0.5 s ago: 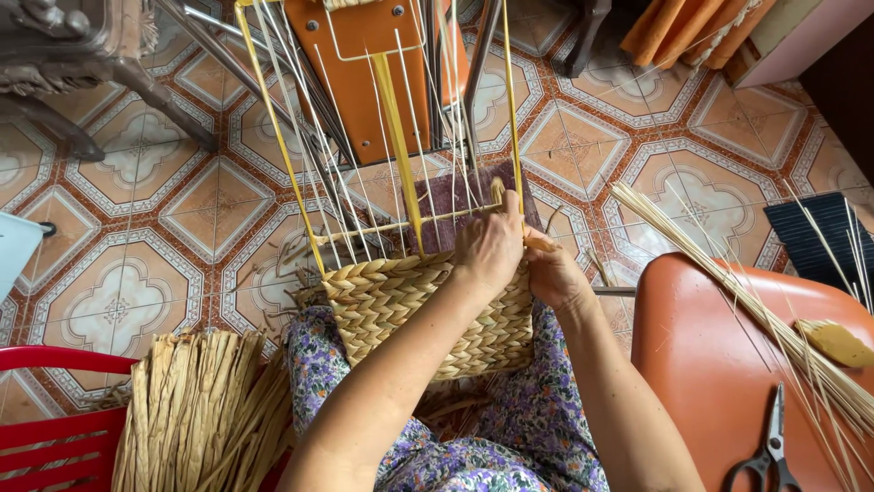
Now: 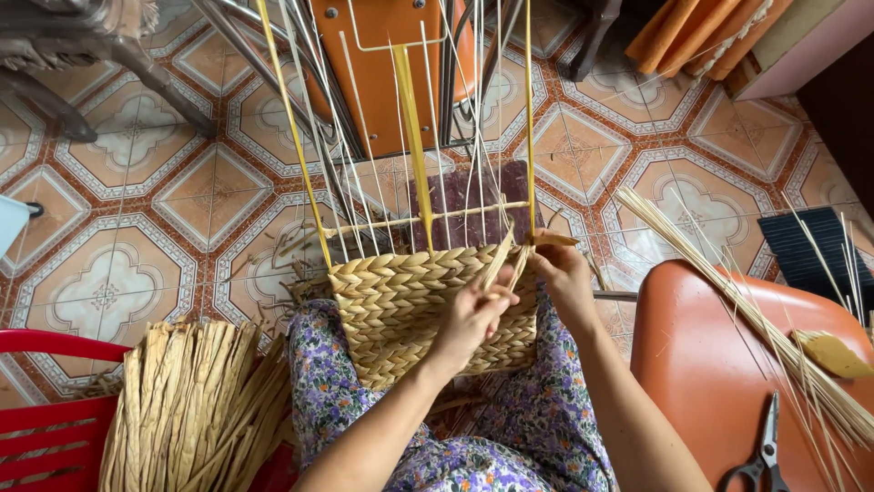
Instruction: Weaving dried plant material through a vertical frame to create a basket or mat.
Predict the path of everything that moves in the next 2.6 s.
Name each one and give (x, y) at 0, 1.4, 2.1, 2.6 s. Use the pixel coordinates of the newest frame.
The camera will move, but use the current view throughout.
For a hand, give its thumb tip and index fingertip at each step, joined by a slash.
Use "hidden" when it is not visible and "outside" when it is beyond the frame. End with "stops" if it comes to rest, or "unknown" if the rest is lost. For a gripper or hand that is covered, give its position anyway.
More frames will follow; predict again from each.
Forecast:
partly woven basket panel on wire frame: (432, 271) (432, 270) (451, 249) (452, 260)
dried plant weaving strand: (497, 262) (496, 302) (508, 290) (506, 303)
left hand: (504, 299)/(505, 289) (507, 238)/(505, 225) (270, 300)/(266, 291) (262, 390)/(265, 378)
right hand: (533, 254)/(532, 237) (524, 237)/(517, 234) (550, 223)/(546, 202) (550, 231)/(548, 213)

